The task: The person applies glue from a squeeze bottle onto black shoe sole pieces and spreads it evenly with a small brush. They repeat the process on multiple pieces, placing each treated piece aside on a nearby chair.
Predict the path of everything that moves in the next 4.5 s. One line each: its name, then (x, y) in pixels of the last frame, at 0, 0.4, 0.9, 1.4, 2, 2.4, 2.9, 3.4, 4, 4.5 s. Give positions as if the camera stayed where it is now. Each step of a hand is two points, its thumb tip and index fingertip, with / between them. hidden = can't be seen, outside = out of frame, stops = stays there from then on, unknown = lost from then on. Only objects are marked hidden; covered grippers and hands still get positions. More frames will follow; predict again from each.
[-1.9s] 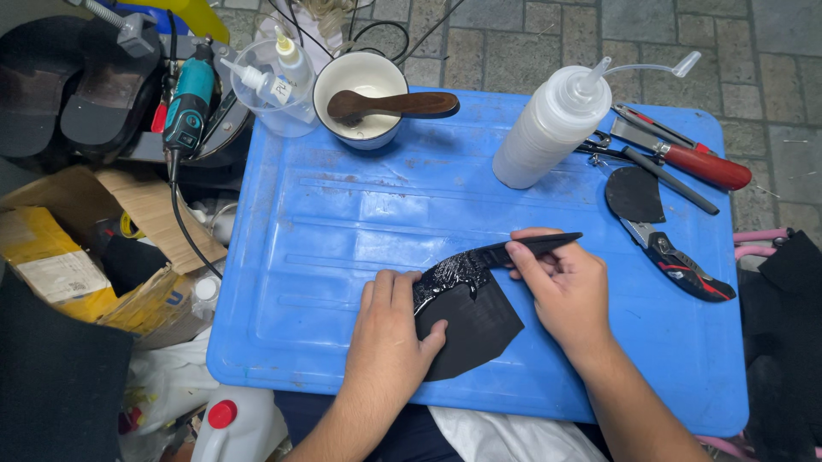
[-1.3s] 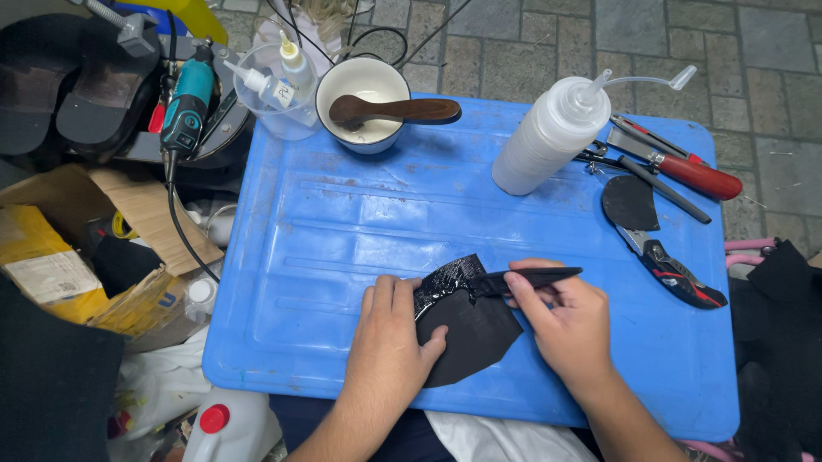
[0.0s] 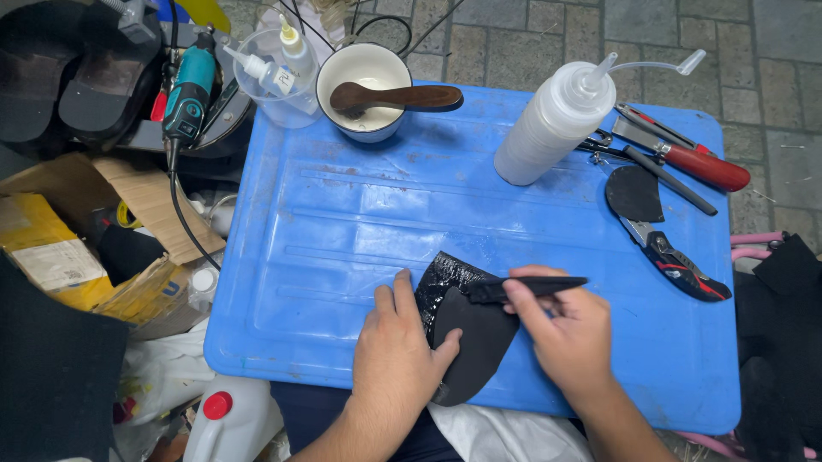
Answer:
black rubber sole piece: (465, 327) (471, 329) (471, 329) (473, 326) (470, 293) (465, 290) stops
small black brush: (527, 286) (542, 265) (525, 275) (516, 308) (532, 281) (514, 270) (508, 280) (493, 271) (507, 256) (473, 277)
left hand: (456, 337)/(402, 269) (461, 341)/(413, 259) (460, 340)/(423, 259) (482, 395)/(430, 278) (450, 355)/(434, 239) (440, 348)/(423, 236) (438, 345)/(420, 241) (436, 343)/(424, 243) (430, 327)/(406, 236) (429, 325)/(404, 239)
right hand: (519, 286)/(520, 273) (528, 265)/(531, 255) (523, 275)/(521, 262) (517, 322)/(501, 295) (520, 289)/(512, 267) (518, 281)/(509, 257) (497, 284)/(485, 267) (489, 277)/(479, 257) (494, 265)/(479, 250) (480, 289)/(461, 270)

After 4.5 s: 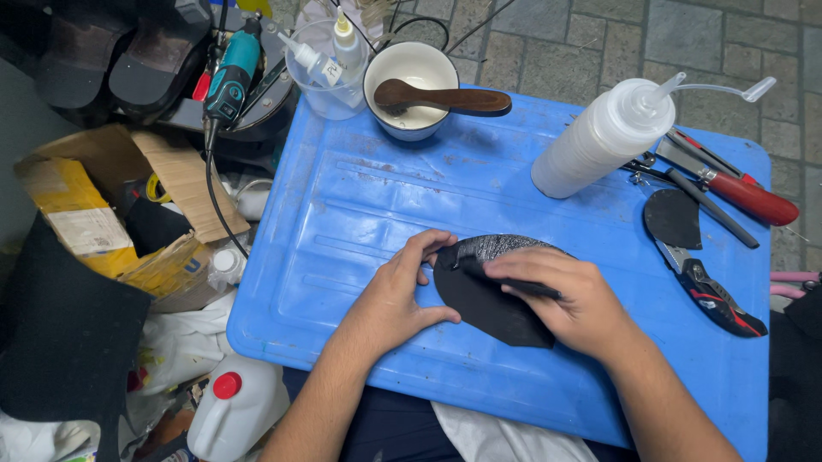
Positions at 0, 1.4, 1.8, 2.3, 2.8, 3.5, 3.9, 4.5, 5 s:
black rubber sole piece: (498, 295) (503, 291) (503, 292) (509, 291) (506, 290) (514, 291) (508, 292) (520, 292) (520, 317)
small black brush: (514, 281) (519, 259) (514, 264) (558, 252) (535, 286) (568, 250) (532, 282) (622, 303) (668, 334)
left hand: (460, 324)/(446, 235) (483, 303)/(431, 232) (484, 303)/(432, 232) (485, 304)/(431, 235) (486, 306)/(436, 237) (488, 306)/(436, 238) (487, 306)/(436, 237) (488, 307)/(439, 226) (503, 359)/(441, 306)
right hand: (519, 294)/(503, 272) (520, 271)/(509, 245) (514, 274)/(505, 249) (541, 256)/(538, 235) (529, 290)/(525, 267) (555, 256)/(555, 239) (526, 290)/(519, 267) (612, 309)/(615, 284) (654, 333)/(660, 310)

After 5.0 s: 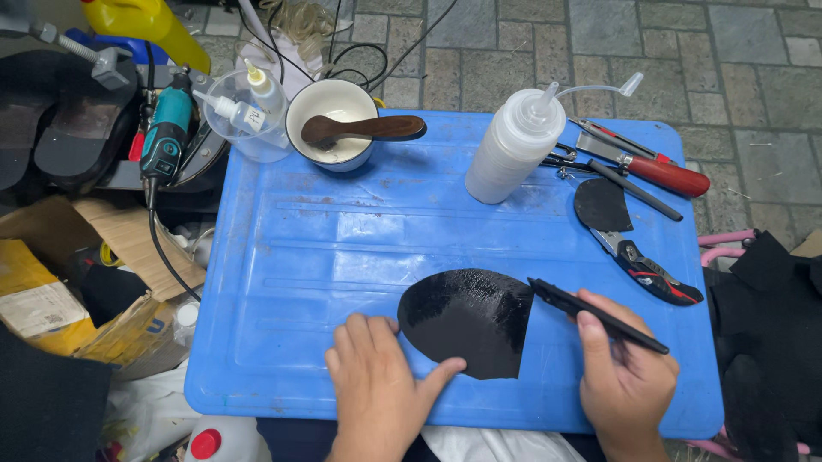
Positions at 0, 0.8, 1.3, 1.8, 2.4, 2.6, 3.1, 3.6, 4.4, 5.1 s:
black rubber sole piece: (469, 322) (479, 319) (474, 317) (466, 315) (466, 316) (473, 308) (473, 287) (468, 288) (462, 292) (425, 266)
small black brush: (598, 316) (518, 339) (550, 328) (508, 320) (494, 295) (535, 294) (525, 303) (519, 276) (584, 327) (547, 255)
left hand: (459, 365)/(392, 324) (489, 376)/(437, 282) (490, 372)/(413, 280) (488, 371)/(396, 272) (485, 374)/(392, 268) (481, 359)/(385, 268) (494, 340)/(408, 263) (495, 344)/(403, 260) (313, 270)/(297, 245) (384, 264)/(358, 226)
right hand: (586, 316)/(589, 294) (511, 338)/(512, 313) (534, 330)/(535, 313) (501, 325)/(492, 307) (493, 308)/(483, 285) (531, 305)/(521, 288) (514, 298)/(519, 279) (512, 282)/(513, 263) (581, 310)/(571, 319) (549, 241)/(531, 233)

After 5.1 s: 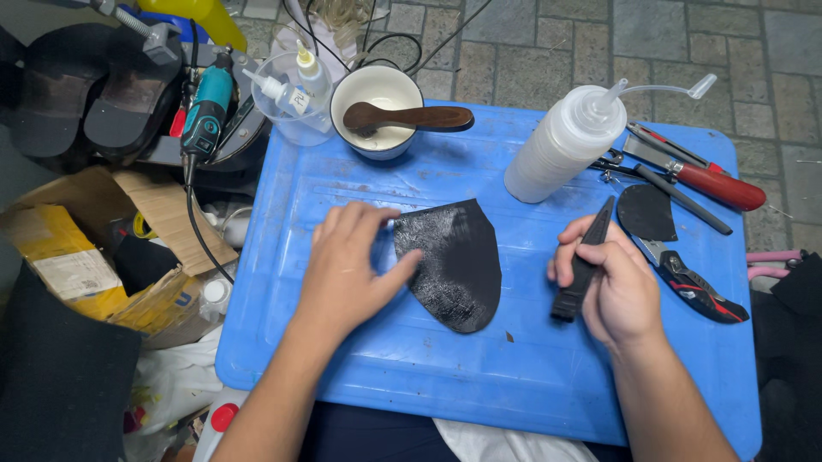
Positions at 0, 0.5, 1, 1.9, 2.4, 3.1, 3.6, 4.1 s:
black rubber sole piece: (452, 263) (457, 278) (460, 289) stops
small black brush: (583, 261) (530, 241) (557, 218) (589, 227) (606, 229) (622, 257) (631, 283) (630, 308)
large translucent glue squeeze bottle: (564, 145) (564, 145) (565, 159) (548, 188) (563, 192) (580, 219) (586, 245) (581, 271)
left hand: (416, 257)/(392, 217) (449, 279)/(425, 219) (452, 282)/(430, 226) stops
right hand: (586, 246)/(567, 237) (612, 187)/(501, 185) (619, 144)/(576, 139) (526, 207)/(565, 169) (543, 208)/(585, 173) (558, 234)/(592, 203) (567, 261)/(595, 236) (565, 288)/(590, 264)

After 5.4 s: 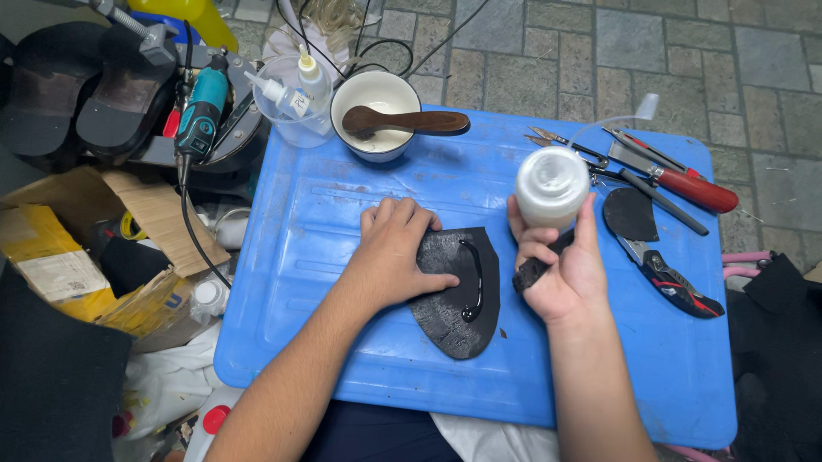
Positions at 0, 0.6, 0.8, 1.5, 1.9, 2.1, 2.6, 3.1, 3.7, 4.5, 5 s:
black rubber sole piece: (457, 291) (455, 307) (456, 311) (455, 311) (455, 311) (455, 310) (454, 310) (453, 313) (462, 320) (475, 327) (480, 327)
small black brush: (545, 261) (566, 268) (573, 242) (547, 232) (526, 232) (513, 241) (548, 246) (573, 254) (566, 268) (570, 270) (559, 261)
large translucent glue squeeze bottle: (554, 187) (576, 157) stops
left hand: (451, 286)/(436, 229) (455, 300)/(451, 242) (458, 304)/(458, 247) (457, 305)/(456, 248) (459, 305)/(455, 246) (458, 305)/(457, 231) (459, 305)/(454, 231) (456, 306)/(452, 234) (458, 309)/(438, 243) (464, 314)/(415, 240) (464, 317)/(437, 229)
right hand: (598, 193)/(533, 189) (604, 231)/(572, 239) (609, 222)/(567, 228) (538, 233)/(541, 227) (522, 235)/(528, 235) (509, 245)/(510, 236) (540, 246)/(544, 240) (555, 256)/(561, 250) (551, 268)/(557, 263) (552, 271)/(555, 267) (540, 264)/(545, 262)

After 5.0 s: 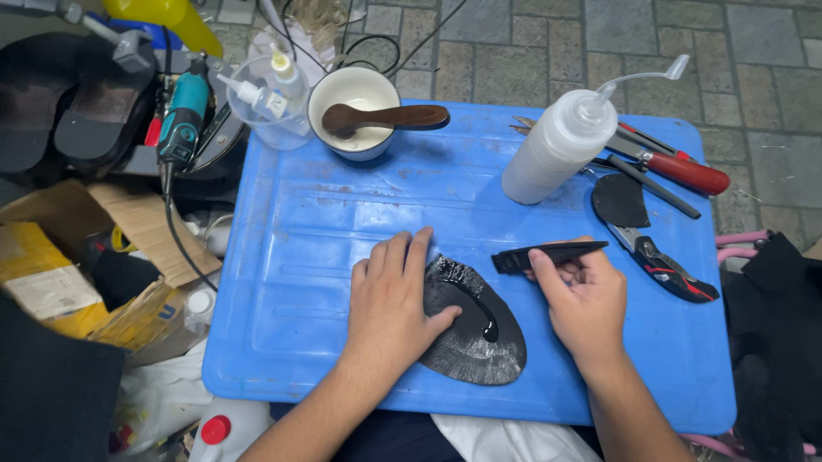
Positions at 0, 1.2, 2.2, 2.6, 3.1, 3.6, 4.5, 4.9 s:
black rubber sole piece: (471, 323) (470, 335) (475, 340) (479, 335) (485, 333) (491, 327) (495, 322) (496, 319)
small black brush: (550, 254) (553, 266) (520, 277) (570, 254) (538, 280) (601, 266) (550, 334) (567, 319)
left hand: (455, 315)/(424, 227) (451, 328)/(414, 252) (461, 336)/(410, 253) (463, 339)/(410, 261) (470, 341)/(412, 266) (479, 345)/(410, 264) (482, 343)/(425, 256) (516, 381)/(433, 280)
right hand: (531, 258)/(536, 256) (536, 271)/(540, 264) (517, 283)/(525, 277) (552, 258)/(561, 255) (533, 282)/(536, 274) (580, 265)/(589, 260) (536, 336)/(532, 312) (557, 323)/(564, 303)

